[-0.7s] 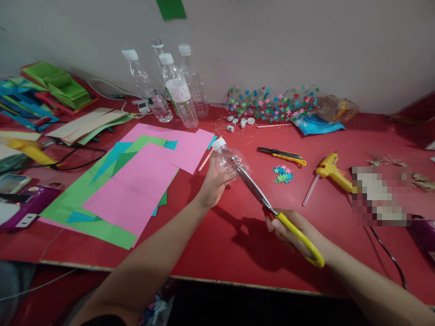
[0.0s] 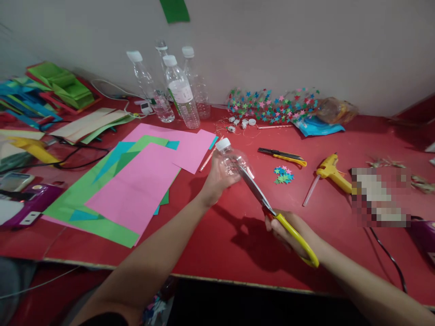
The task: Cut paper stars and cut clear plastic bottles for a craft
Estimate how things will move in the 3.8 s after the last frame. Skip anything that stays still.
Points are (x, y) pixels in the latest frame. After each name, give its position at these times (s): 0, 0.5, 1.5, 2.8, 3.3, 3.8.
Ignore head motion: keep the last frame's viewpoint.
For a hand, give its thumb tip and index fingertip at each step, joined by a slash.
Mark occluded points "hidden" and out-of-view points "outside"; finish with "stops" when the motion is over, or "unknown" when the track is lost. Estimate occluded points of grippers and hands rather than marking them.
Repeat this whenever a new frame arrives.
cut clear plastic bottle top with white cap: (230, 161) (231, 162) (234, 164) (238, 169) (237, 169) (229, 160)
left hand: (241, 176)/(230, 153) (242, 176)/(231, 154) (246, 180)/(234, 157) (248, 186)/(239, 158) (246, 185)/(240, 158) (237, 172)/(224, 149)

